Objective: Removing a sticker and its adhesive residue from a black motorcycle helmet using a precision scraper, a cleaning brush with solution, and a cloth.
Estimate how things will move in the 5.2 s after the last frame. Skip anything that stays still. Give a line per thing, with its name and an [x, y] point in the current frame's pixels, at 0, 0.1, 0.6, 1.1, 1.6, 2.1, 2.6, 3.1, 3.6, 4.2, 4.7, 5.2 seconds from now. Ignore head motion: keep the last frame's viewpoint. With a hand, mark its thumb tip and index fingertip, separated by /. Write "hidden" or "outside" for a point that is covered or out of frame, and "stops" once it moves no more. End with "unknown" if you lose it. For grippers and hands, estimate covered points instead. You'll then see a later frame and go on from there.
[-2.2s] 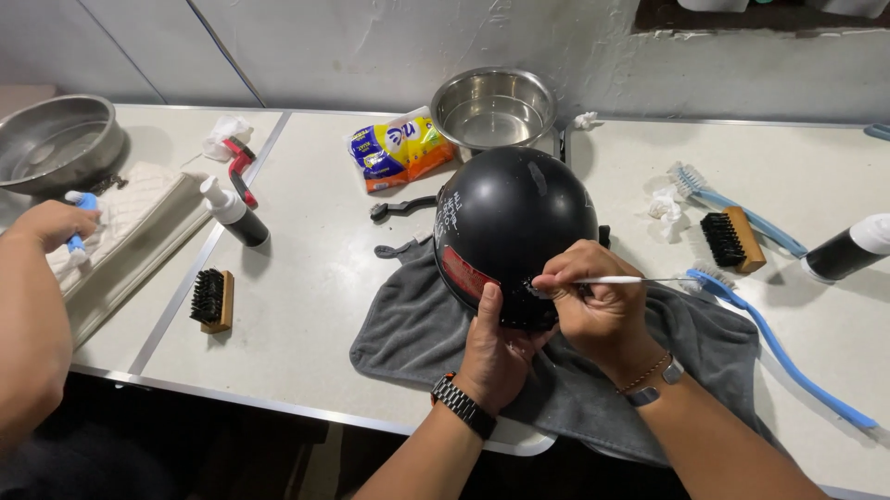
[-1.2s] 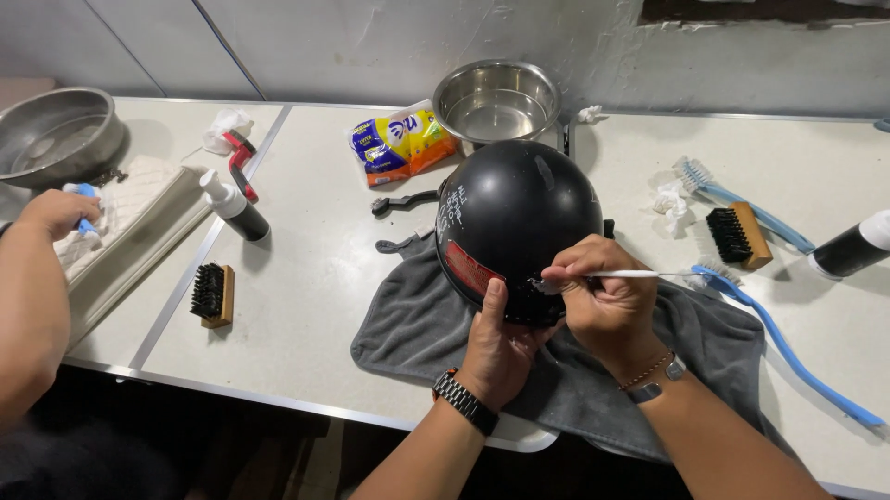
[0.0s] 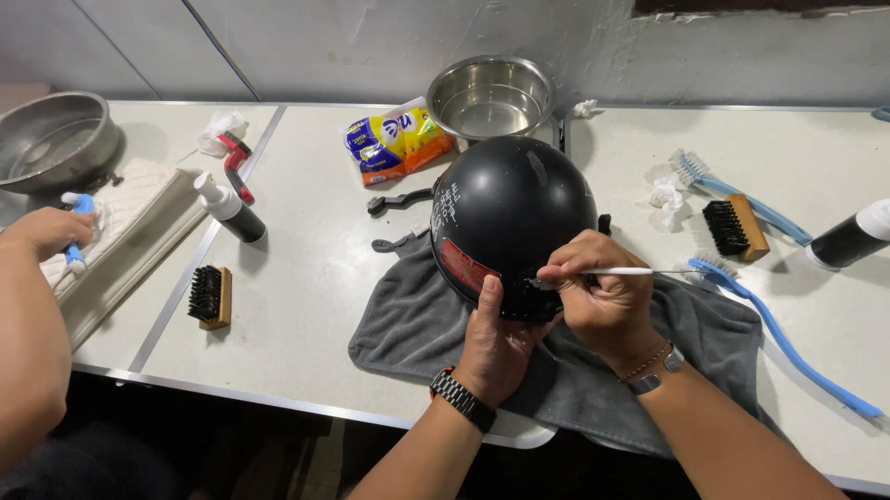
thin white precision scraper: [620, 271] [624, 270] [619, 269] [620, 269] [613, 269] [622, 265] [615, 278] [641, 254] [651, 309] [644, 348] [621, 322] [624, 328]
left hand: [491, 265]/[532, 276] [491, 264]/[536, 275] [492, 268]/[534, 275] [494, 268]/[533, 273] [488, 268]/[526, 277] [489, 267]/[531, 277] [487, 269]/[528, 277] [495, 270]/[533, 274] [492, 292]/[521, 354] [561, 374]/[556, 385] [526, 351]/[493, 375] [488, 354]/[488, 344]
right hand: [537, 262]/[565, 279] [539, 262]/[567, 277] [534, 265]/[564, 282] [540, 261]/[567, 278] [532, 263]/[561, 283] [540, 262]/[567, 277] [526, 272]/[557, 286] [581, 247]/[600, 255] [604, 308]/[619, 318] [574, 360]/[592, 365] [601, 358]/[619, 300] [618, 360]/[628, 304]

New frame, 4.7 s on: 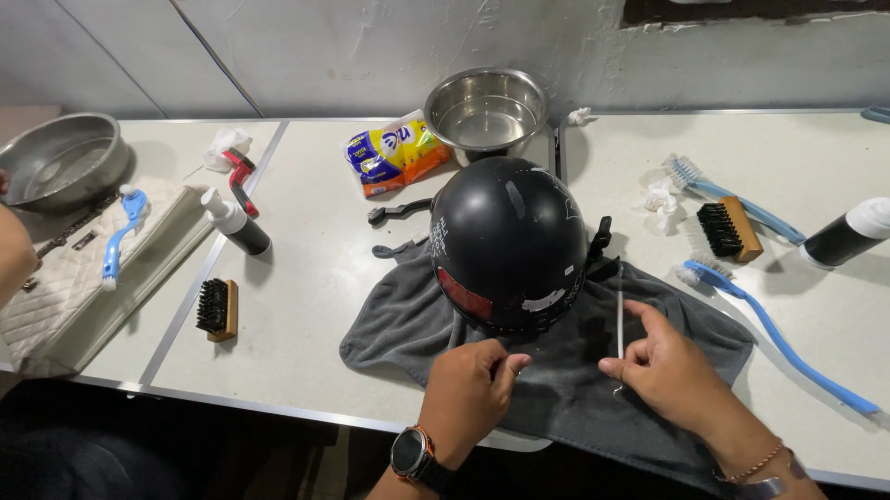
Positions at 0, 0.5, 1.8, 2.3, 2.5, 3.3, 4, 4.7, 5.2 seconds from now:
thin white precision scraper: [620, 326] [624, 332] [579, 372] [551, 406] [545, 409] [532, 408] [537, 404] [541, 398] [558, 381]
left hand: [527, 357]/[496, 381] [490, 360]/[490, 351] [451, 285]/[427, 234] stops
right hand: [601, 362]/[618, 304] [619, 364]/[627, 308] [535, 348]/[538, 352] [531, 357]/[525, 360] [530, 357]/[522, 362] [512, 359]/[503, 361] [510, 362]/[503, 358] [514, 355]/[511, 357] [503, 367]/[505, 364]

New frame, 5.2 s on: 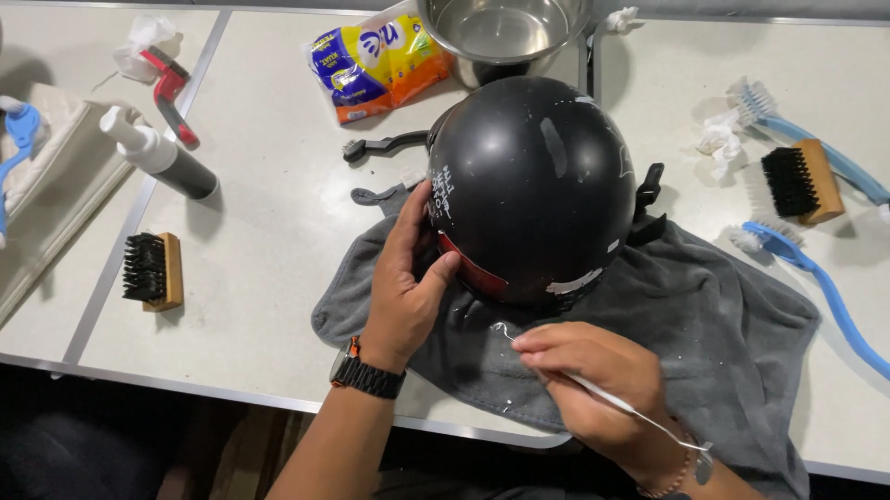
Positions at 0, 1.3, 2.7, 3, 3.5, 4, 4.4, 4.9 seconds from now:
thin white precision scraper: [598, 390] [675, 363] [688, 331] [689, 333] [692, 323] [696, 323] [700, 327] [707, 326]
left hand: [455, 251]/[427, 184] [484, 271]/[429, 182] stops
right hand: [524, 365]/[529, 365] [615, 322]/[627, 336] [617, 324]/[636, 323] [616, 321]/[637, 324] [624, 316]/[646, 316] [628, 314]/[653, 317] [631, 317]/[654, 315] [639, 310]/[663, 314]

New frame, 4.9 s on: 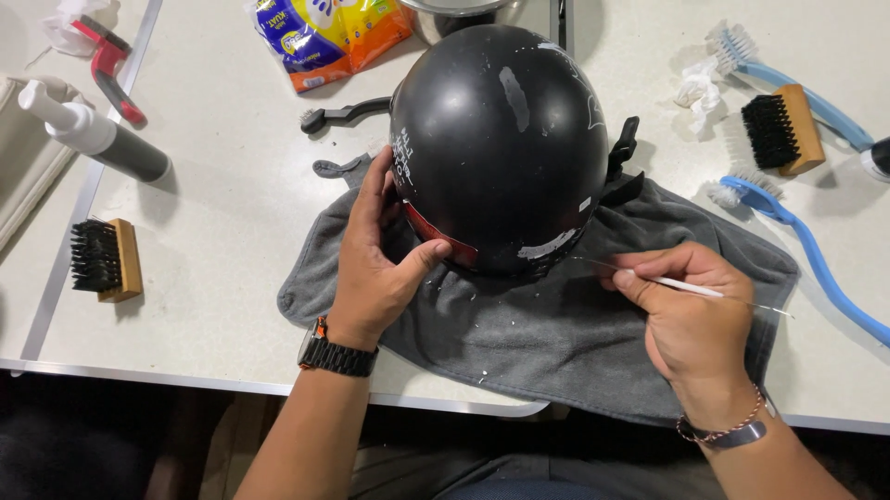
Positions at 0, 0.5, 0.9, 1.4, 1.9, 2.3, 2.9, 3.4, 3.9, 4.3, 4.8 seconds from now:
thin white precision scraper: [684, 286] [670, 296] [700, 291] [677, 290] [702, 294] [679, 297] [673, 318] [664, 299] [669, 307] [674, 313] [680, 318]
right hand: [615, 273]/[639, 276] [599, 284]/[620, 287] [626, 266]/[655, 273] [604, 277]/[626, 282] [632, 255]/[652, 269] [615, 272]/[630, 278] [606, 285]/[620, 302] [592, 289]/[609, 291] [597, 289]/[615, 295] [602, 289]/[621, 303] [607, 285]/[627, 307]

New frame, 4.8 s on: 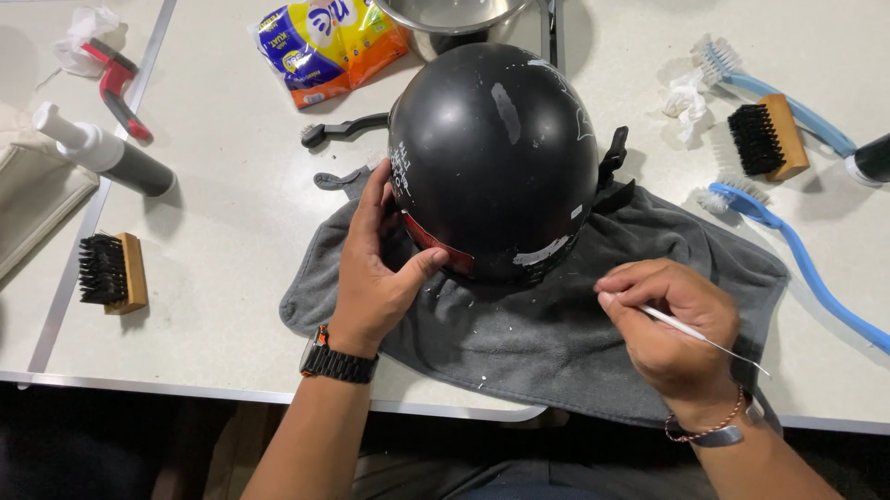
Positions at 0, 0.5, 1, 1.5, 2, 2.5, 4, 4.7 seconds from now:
thin white precision scraper: [672, 321] [658, 319] [593, 359] [603, 279] [544, 363] [634, 337] [580, 312] [594, 327]
right hand: [600, 290]/[620, 311] [589, 293]/[608, 312] [545, 312]/[537, 326] [533, 284]/[544, 293] [529, 307]/[526, 339] [558, 315]/[571, 328] [509, 293]/[519, 310] [519, 311]/[535, 325]

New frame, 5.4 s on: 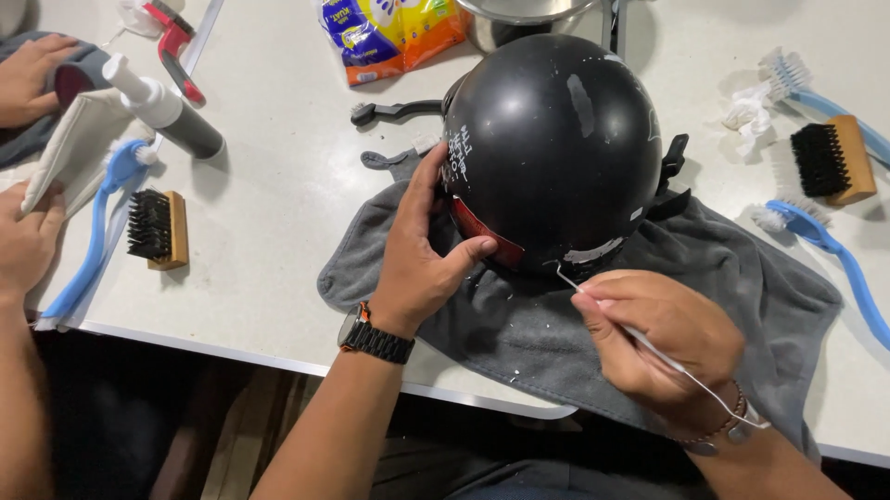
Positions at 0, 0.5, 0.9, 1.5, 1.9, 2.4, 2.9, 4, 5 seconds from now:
black motorcycle helmet: [553, 154] [555, 155] [555, 152] [558, 154] [560, 162] [562, 167] [563, 165] [574, 151] [572, 149]
thin white precision scraper: [654, 347] [687, 337] [692, 279] [689, 300] [735, 294] [736, 287] [736, 287] [736, 287] hidden
long blue double-headed brush: [858, 286] [858, 286] [858, 286] [858, 286] [858, 286] [888, 262] [700, 249] [876, 291] [750, 260]
left hand: [493, 238]/[442, 144] [496, 237]/[444, 146] [498, 234]/[443, 143] [501, 235]/[450, 141] [504, 237]/[449, 142] [507, 236]/[440, 145] [518, 235]/[438, 178] [503, 195]/[542, 191] [500, 191]/[541, 194]
right hand: [574, 294]/[593, 312] [601, 271]/[614, 297] [622, 253]/[637, 283] [626, 295]/[666, 267] [759, 332]/[750, 298] [865, 265]/[868, 248] [678, 210]/[659, 201] [824, 288]/[801, 229] [699, 240]/[715, 268]

